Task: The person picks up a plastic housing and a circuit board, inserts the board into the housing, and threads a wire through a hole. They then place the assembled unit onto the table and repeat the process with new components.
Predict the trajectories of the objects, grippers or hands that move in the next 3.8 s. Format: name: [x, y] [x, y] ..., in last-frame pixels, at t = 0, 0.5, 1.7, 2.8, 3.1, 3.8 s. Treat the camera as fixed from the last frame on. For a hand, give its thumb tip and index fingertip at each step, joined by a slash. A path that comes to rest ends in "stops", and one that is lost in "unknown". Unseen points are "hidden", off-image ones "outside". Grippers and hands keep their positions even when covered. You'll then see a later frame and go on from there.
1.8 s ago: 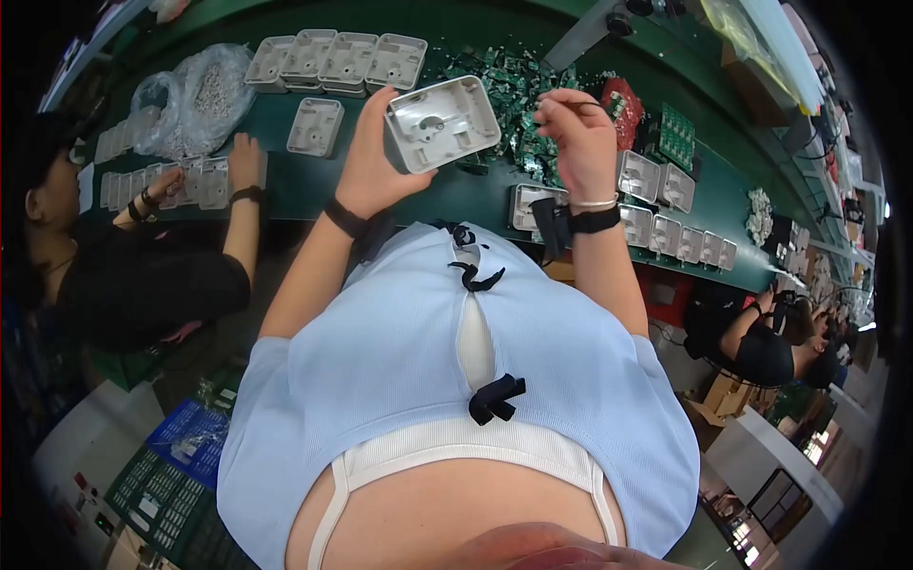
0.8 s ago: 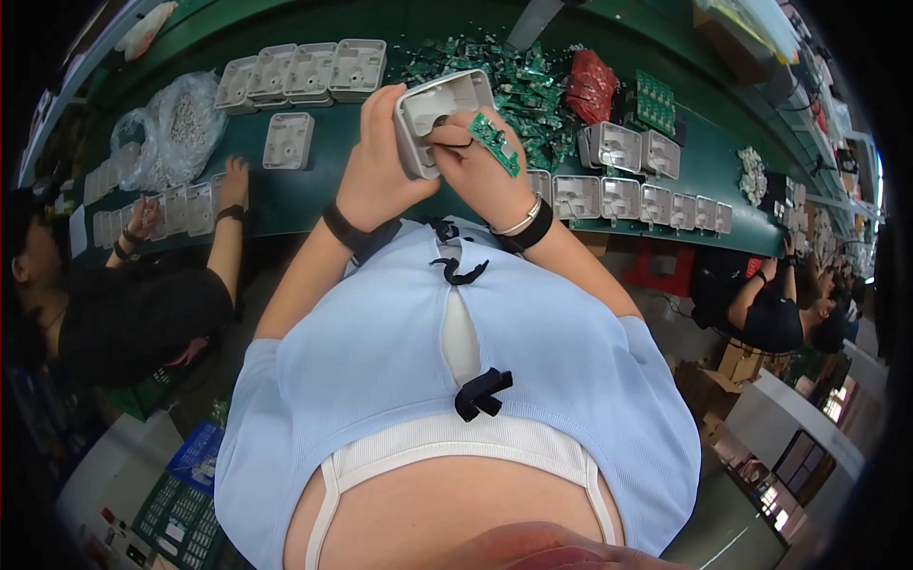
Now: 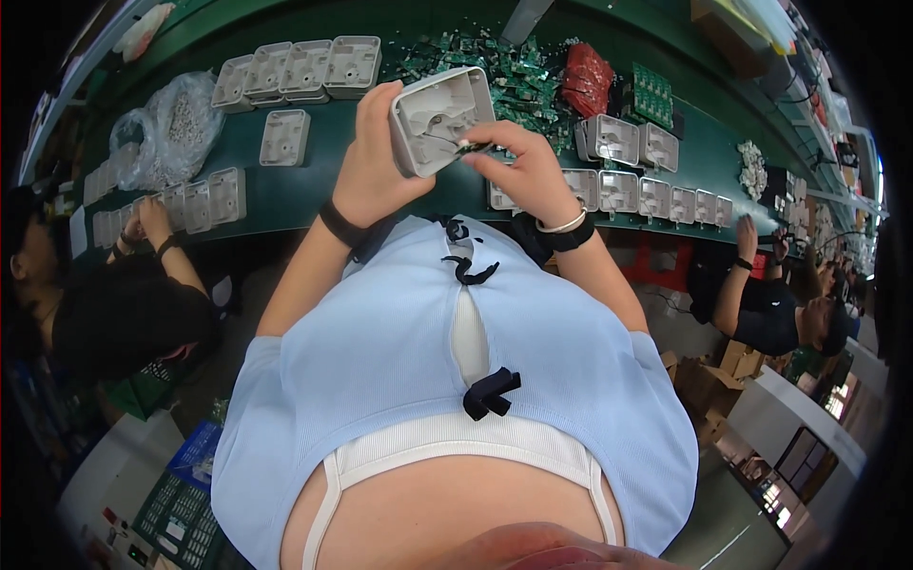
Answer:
white plastic housing: [442, 120] [426, 120] [455, 191] [488, 191] [554, 196] [619, 205]
white plastic housing: [506, 192] [506, 192] [506, 192] [566, 190] [618, 198] [681, 205]
white plastic housing: [581, 188] [581, 188] [581, 188] [612, 198] [651, 207] [699, 212]
white plastic housing: [619, 191] [619, 191] [619, 191] [639, 206] [668, 214] [717, 216]
green circuit board with wire: [476, 147] [447, 169] [453, 222] [482, 221] [545, 225] hidden
left hand: [428, 164]/[399, 84] [419, 168]/[380, 91] [428, 224]/[436, 168] [459, 195]/[449, 180] [529, 205]/[521, 200] [567, 212]/[568, 198]
right hand: [473, 162]/[465, 139] [451, 174]/[447, 156] [465, 223]/[465, 214] [615, 215]/[618, 216] [650, 222]/[652, 223] [591, 215]/[632, 196]

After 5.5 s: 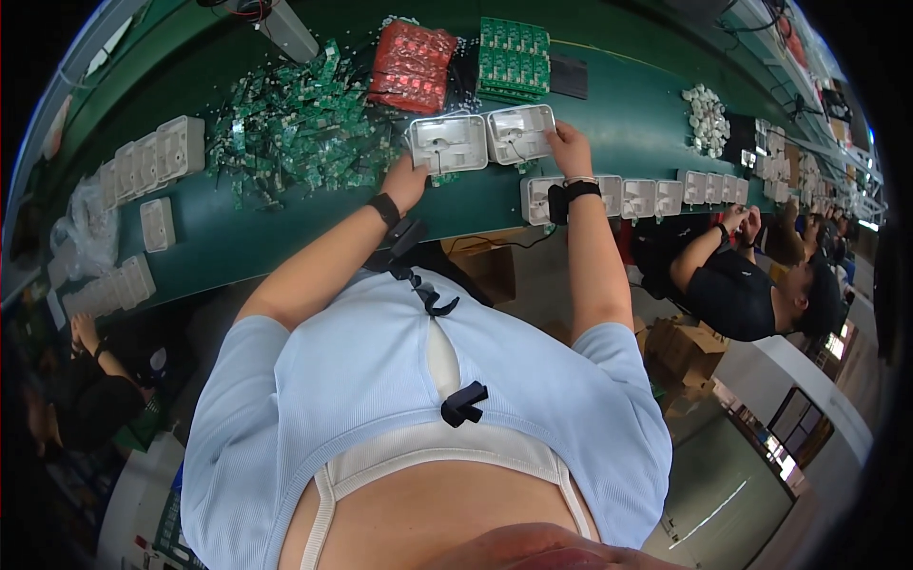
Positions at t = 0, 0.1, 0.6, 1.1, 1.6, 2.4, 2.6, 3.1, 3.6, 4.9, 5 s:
stack of white wired housings: [448, 144] [446, 145] [471, 149] [516, 149] [566, 146] [599, 144] stops
stack of white wired housings: [521, 133] [517, 131] [539, 141] [578, 147] [618, 150] [648, 148] stops
white plastic housing: [158, 225] [158, 225] [158, 225] [158, 225] [158, 225] [158, 225] [158, 225] [167, 215] [166, 219] [177, 245] [178, 249]
left hand: [423, 165]/[420, 160] [423, 167]/[422, 162] [445, 171]/[444, 161] [495, 170]/[487, 158] [549, 166]/[542, 153] [392, 202]/[402, 193] [259, 227]/[263, 217] [192, 230]/[157, 224] [193, 232]/[159, 222] [204, 269]/[162, 241] [205, 270]/[162, 241]
right hand: [544, 130]/[545, 119] [541, 130]/[544, 120] [561, 143]/[563, 133] [595, 148]/[595, 140] [631, 150]/[634, 148] [469, 247]/[468, 235] [411, 224]/[409, 205] [142, 417]/[120, 405] [114, 425]/[96, 418] [396, 92]/[399, 78] [386, 95]/[391, 84]

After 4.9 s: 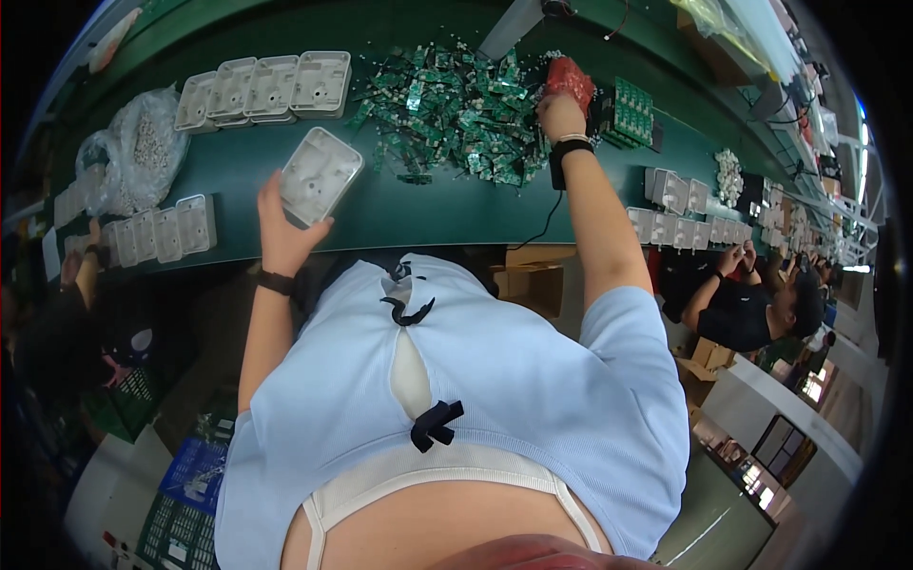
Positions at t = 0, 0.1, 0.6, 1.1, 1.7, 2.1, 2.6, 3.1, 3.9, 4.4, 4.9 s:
white plastic housing: [320, 175] [326, 178] [375, 148] [430, 147] [461, 142] [475, 146] [482, 163] [463, 157] [484, 165] [488, 160] [493, 168]
green circuit board with wire: hidden [542, 119] [558, 102] [493, 167] [490, 118] [491, 120] [507, 136] hidden hidden [491, 190] [482, 206]
left hand: [322, 220]/[278, 171] [329, 220]/[284, 168] [370, 197]/[323, 133] [412, 197]/[386, 111] [426, 190]/[415, 105] [429, 185]/[430, 99] [431, 193]/[445, 109] [428, 190]/[428, 107] [446, 199]/[449, 116] [453, 195]/[447, 112] [459, 199]/[465, 122]
right hand: [543, 112]/[545, 101] [539, 111]/[542, 103] [567, 107]/[567, 104] [455, 159]/[455, 150] [443, 161]/[450, 159] [471, 159]/[474, 159] [509, 164]/[513, 152] [488, 191]/[497, 189] [480, 212]/[474, 185] [485, 203]/[497, 175] [479, 208]/[486, 195]

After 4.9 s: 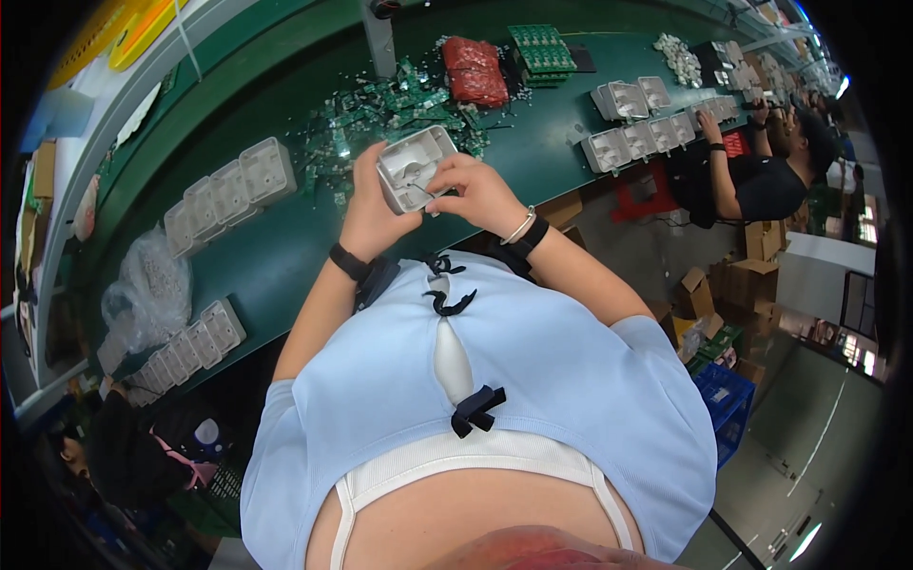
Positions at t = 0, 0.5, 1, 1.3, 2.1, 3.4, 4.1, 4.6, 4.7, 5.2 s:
white plastic housing: [419, 168] [508, 176] [564, 160] stops
white plastic housing: [267, 170] [267, 170] [267, 170] [264, 168] [284, 196] [358, 206] [368, 160] [363, 167] [362, 169] [353, 161]
white plastic housing: [231, 191] [231, 191] [231, 191] [231, 191] [243, 212] [291, 264] stops
green circuit board with wire: [434, 205] [507, 211] hidden hidden hidden hidden hidden hidden hidden hidden
green circuit board with wire: hidden hidden hidden hidden hidden [466, 90] [451, 116] [445, 128] [438, 128] [427, 130]
left hand: [414, 209]/[381, 144] [457, 206]/[438, 154] [295, 201]/[259, 198] [295, 182]/[252, 183] [307, 220]/[271, 215] [371, 247]/[328, 199] [389, 207]/[327, 143] [386, 210]/[328, 146] [387, 211]/[328, 145] [380, 207]/[316, 145]
right hand: [432, 208]/[433, 194] [501, 209]/[506, 207] [569, 185]/[573, 181] [570, 187]/[571, 178] [488, 103]/[486, 102] [484, 71]/[478, 67] [385, 163]/[386, 156] [387, 171]/[383, 159] [386, 176]/[383, 166] [421, 177]/[409, 164]

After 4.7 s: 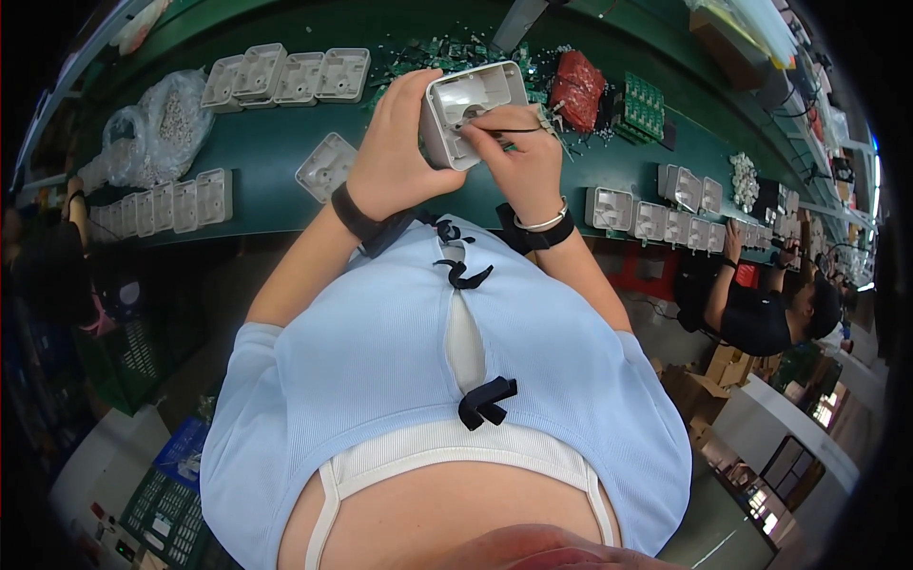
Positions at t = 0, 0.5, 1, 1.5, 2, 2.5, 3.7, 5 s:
white plastic housing: [475, 114] [466, 103] [461, 87] [454, 90] [479, 112] [493, 123] [566, 203] hidden
white plastic housing: [328, 168] [328, 168] [328, 168] [328, 168] [328, 168] [328, 168] [322, 169] [366, 141]
green circuit board with wire: [542, 120] [533, 116] [494, 141] [512, 119] [487, 163] [504, 168] [562, 225] hidden
left hand: [454, 164]/[441, 75] [449, 158]/[425, 67] [447, 140]/[411, 52] [440, 142]/[409, 56] [456, 162]/[438, 72] [467, 167]/[457, 80] [325, 198]/[282, 161] [356, 179]/[324, 124]
right hand: [470, 133]/[473, 123] [503, 152]/[498, 135] [509, 148]/[504, 103] [522, 136]/[526, 110] [501, 175]/[490, 156] [492, 175]/[497, 156] [561, 227]/[560, 221] [559, 129]/[551, 126]

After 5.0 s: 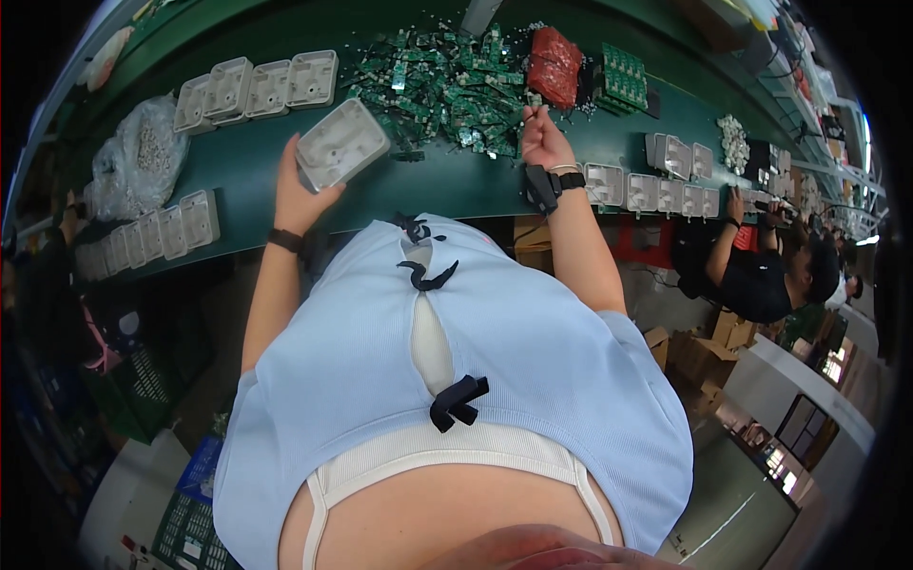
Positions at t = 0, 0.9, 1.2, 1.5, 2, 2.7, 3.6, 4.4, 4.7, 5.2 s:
white plastic housing: [342, 144] [416, 112] [412, 114] [412, 112] [403, 115] [368, 134] [372, 131] [488, 189] [508, 186] [505, 185]
green circuit board with wire: [532, 104] [489, 115] [467, 112] [470, 101] [468, 94] [419, 160] [428, 145] [491, 217] hidden hidden
left hand: [336, 184]/[297, 134] [399, 161]/[364, 79] [398, 162]/[363, 79] [402, 163]/[362, 79] [385, 163]/[352, 78] [387, 177]/[342, 96] [397, 172]/[355, 96] [360, 162]/[341, 132] [325, 118]/[285, 98] [337, 113]/[301, 108]
right hand: [537, 108]/[530, 105] [431, 133]/[421, 124] [415, 137]/[408, 128] [413, 127]/[412, 118] [464, 100]/[473, 75] [425, 162]/[412, 146] [425, 156]/[418, 135] [491, 220]/[488, 217] [512, 215]/[509, 211] [510, 214]/[511, 206]

